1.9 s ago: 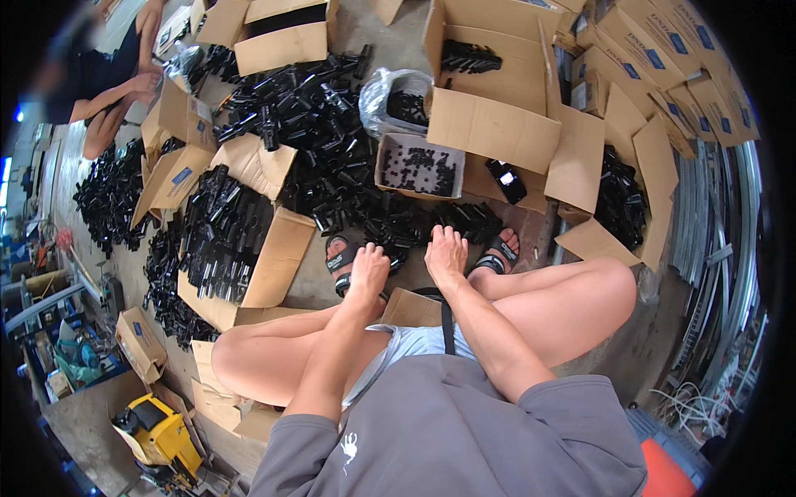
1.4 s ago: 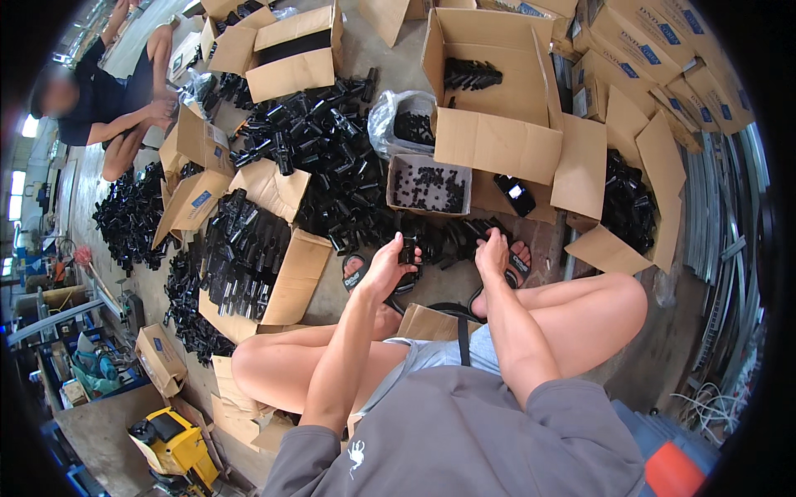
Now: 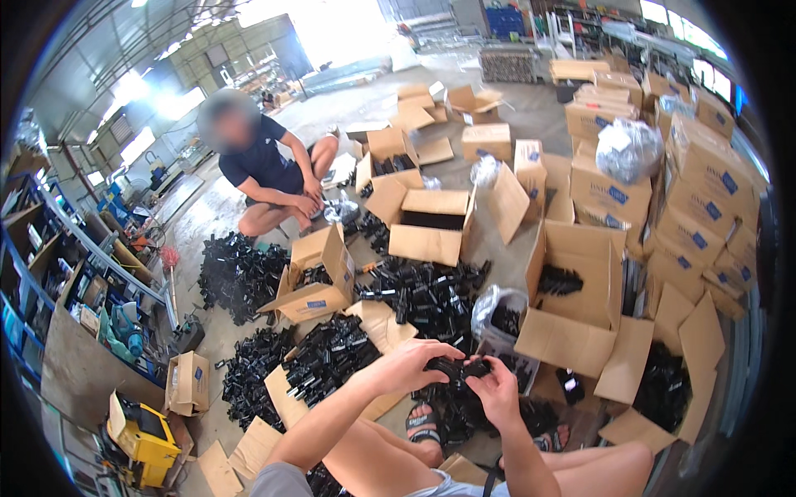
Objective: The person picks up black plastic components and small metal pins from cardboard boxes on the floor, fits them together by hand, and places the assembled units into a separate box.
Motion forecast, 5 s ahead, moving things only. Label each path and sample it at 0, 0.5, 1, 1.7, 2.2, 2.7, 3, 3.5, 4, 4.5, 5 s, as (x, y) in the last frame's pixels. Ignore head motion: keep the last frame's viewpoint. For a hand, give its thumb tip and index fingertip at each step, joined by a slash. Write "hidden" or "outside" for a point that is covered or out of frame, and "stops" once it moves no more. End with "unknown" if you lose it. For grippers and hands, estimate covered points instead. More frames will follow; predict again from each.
black pipe joint half: (448, 368) (462, 342) (414, 314) (412, 308) (407, 299) (402, 300) (408, 307) (411, 311) (418, 316) (423, 315) (442, 334)
black pipe joint half: (475, 368) (477, 345) (425, 316) (419, 307) (421, 301) (414, 298) (422, 303) (426, 309) (432, 315) (433, 310) (444, 340)
small metal bolt: hidden hidden hidden hidden (486, 311) (431, 319) (425, 321) hidden hidden hidden hidden
left hand: (447, 379)/(462, 353) (457, 345)/(455, 312) (410, 324)/(403, 297) (410, 316)/(406, 292) (399, 301)/(392, 285) (387, 299)/(386, 284) (396, 306)/(385, 281) (401, 320)/(380, 281) (406, 326)/(390, 284) (416, 333)/(407, 289) (431, 327)/(440, 323)
right hand: (470, 380)/(477, 358) (477, 351)/(479, 339) (508, 319)/(503, 322) (495, 330)/(500, 327) (487, 315)/(488, 309) (431, 316)/(437, 308) (432, 317)/(436, 310) (435, 318)/(434, 310) (444, 326)/(434, 312) (443, 319)/(435, 318) (441, 325)/(445, 314)

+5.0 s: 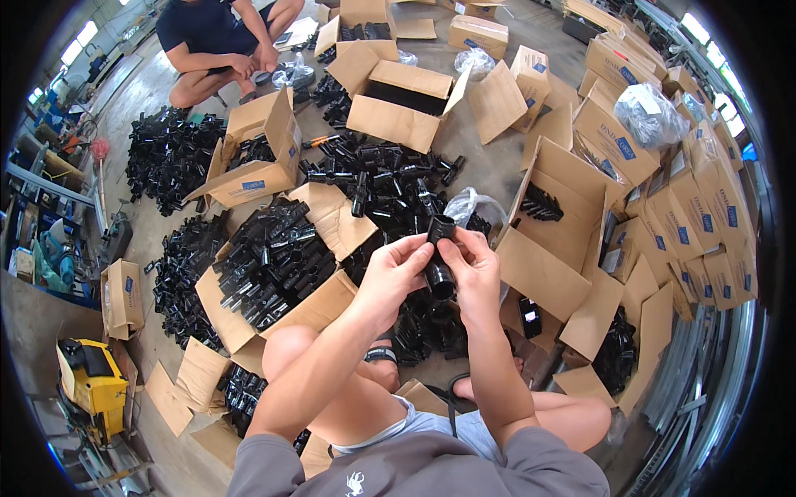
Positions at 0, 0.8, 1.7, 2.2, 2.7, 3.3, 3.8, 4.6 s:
black pipe joint half: (439, 255) (421, 250) (424, 247) (431, 247) (431, 247) (438, 247) (452, 254) (451, 253)
black pipe joint half: (442, 263) (424, 257) (429, 257) (436, 260) (435, 254) (442, 251) (457, 256) (457, 251)
small black nut: hidden hidden (463, 270) (441, 241) hidden hidden hidden hidden
left hand: (428, 244)/(436, 238) (404, 242)/(418, 244) (407, 237)/(413, 229) (415, 238)/(419, 227) (419, 244)/(419, 229) (425, 248)/(423, 229) (436, 259)/(433, 237) (438, 261)/(434, 239)
right hand: (441, 243)/(444, 226) (466, 299)/(470, 294) (467, 266)/(467, 264) (443, 248)/(449, 236) (434, 244)/(443, 236) (441, 251)/(446, 246) (456, 255)/(460, 252) (457, 263)/(461, 261)

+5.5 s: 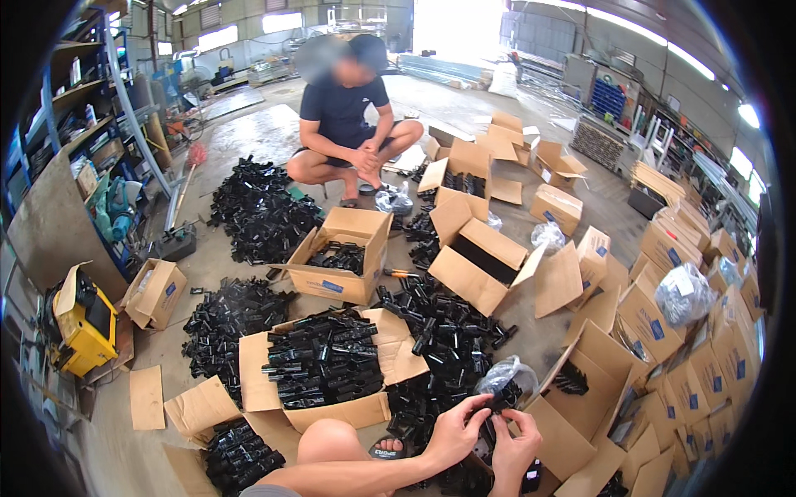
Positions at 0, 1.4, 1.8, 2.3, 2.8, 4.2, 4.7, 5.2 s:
black pipe joint half: (495, 410) (492, 407) (496, 416) (494, 429) (507, 428) (510, 433) (512, 434) (519, 418)
black pipe joint half: (499, 409) (497, 404) (501, 412) (501, 425) (516, 427) (523, 432) (525, 430) (531, 420)
left hand: (486, 410)/(488, 395) (487, 409)/(490, 393) (491, 411)/(494, 397) (497, 427)/(498, 411) (499, 443)/(496, 420) (497, 442)/(502, 426) (501, 445)/(506, 434) (504, 437)/(509, 422)
right hand: (498, 418)/(506, 415) (501, 413)/(503, 411) (502, 419)/(506, 414) (487, 445)/(483, 437) (505, 434)/(502, 426) (533, 439)/(530, 430) (534, 433)/(529, 427) (538, 428)/(532, 424)

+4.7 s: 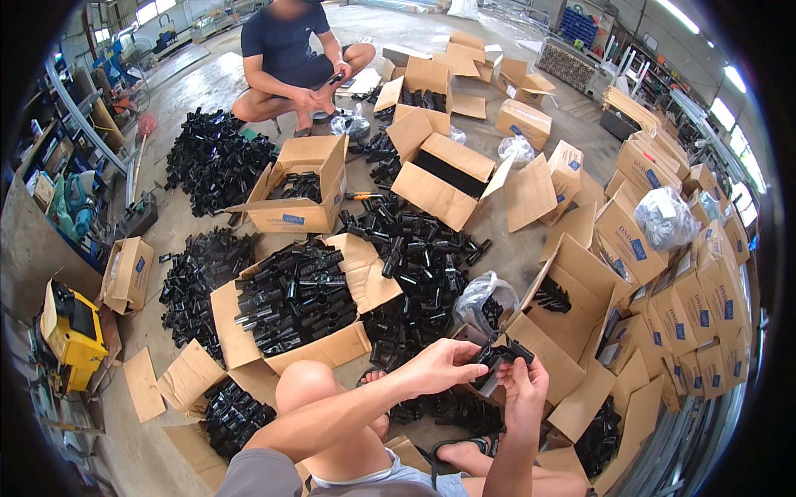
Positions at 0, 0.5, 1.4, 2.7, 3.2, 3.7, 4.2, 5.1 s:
black pipe joint half: (496, 360) (502, 342) (462, 311) (440, 287) (428, 288) (437, 292) (436, 296) (455, 294)
black pipe joint half: (510, 355) (515, 343) (473, 313) (450, 286) (437, 288) (441, 294) (440, 297) (461, 293)
left hand: (486, 373)/(490, 360) (488, 364)/(492, 347) (438, 333)/(444, 308) (431, 302)/(429, 282) (417, 300)/(420, 278) (426, 303)/(432, 282) (428, 306)/(434, 286) (439, 306)/(444, 279)
right hand: (521, 358)/(514, 351) (524, 353)/(517, 348) (513, 329)/(502, 320) (490, 322)/(488, 317) (485, 313)/(480, 305) (451, 291)/(453, 285) (445, 297)/(449, 294) (473, 300)/(484, 275)

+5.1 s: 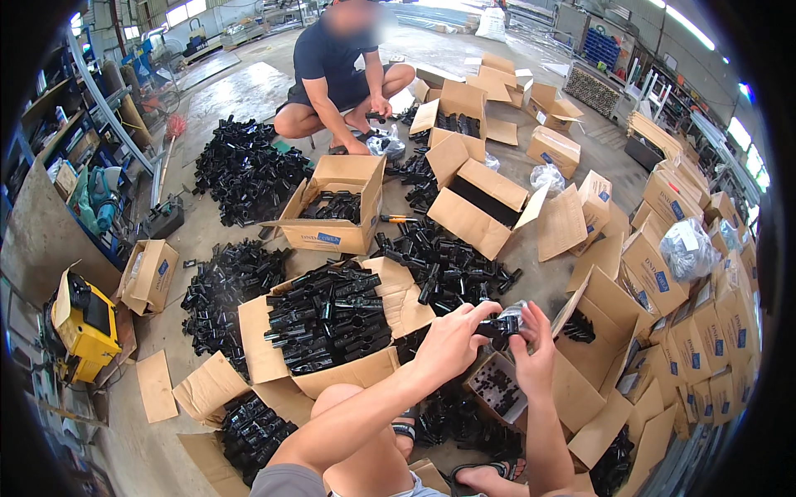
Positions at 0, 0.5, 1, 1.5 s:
black pipe joint half: (500, 327) (490, 286) (494, 278) (494, 277)
black pipe joint half: (506, 326) (499, 281) (501, 271) (503, 269)
left hand: (485, 338)/(491, 313) (470, 304)/(466, 285) (474, 299)/(474, 280) (479, 301)/(482, 281)
right hand: (517, 333)/(528, 309) (501, 388)/(506, 385) (487, 393)/(494, 388) (482, 394)/(489, 388)

